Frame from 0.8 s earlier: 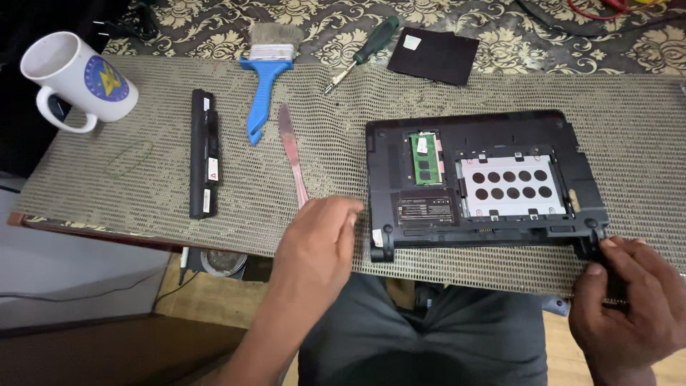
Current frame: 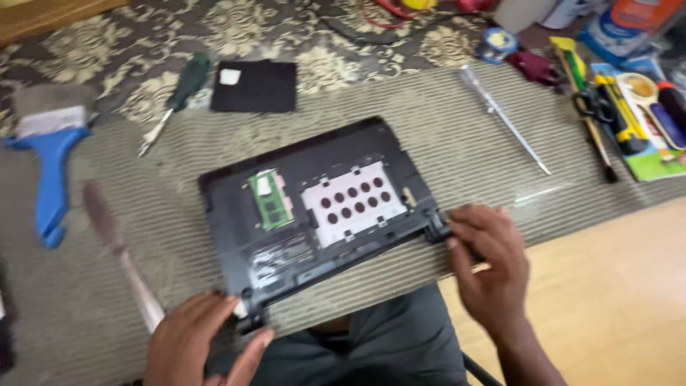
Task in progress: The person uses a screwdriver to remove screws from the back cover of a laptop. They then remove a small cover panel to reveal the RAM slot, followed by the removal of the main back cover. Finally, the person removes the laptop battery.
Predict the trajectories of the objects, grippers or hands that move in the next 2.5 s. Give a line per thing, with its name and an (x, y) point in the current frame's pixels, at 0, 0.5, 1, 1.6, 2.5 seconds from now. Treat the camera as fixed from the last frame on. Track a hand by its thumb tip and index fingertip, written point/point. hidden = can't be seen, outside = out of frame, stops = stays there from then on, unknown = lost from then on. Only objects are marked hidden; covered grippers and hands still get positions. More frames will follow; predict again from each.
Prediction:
black laptop: (319, 220) (297, 224) (308, 216) stops
left hand: (260, 332)/(234, 299) (216, 318)/(178, 288) unknown
right hand: (452, 238)/(448, 227) (428, 277)/(427, 267) (415, 282)/(427, 257) (417, 277)/(431, 259) (417, 281)/(432, 254)

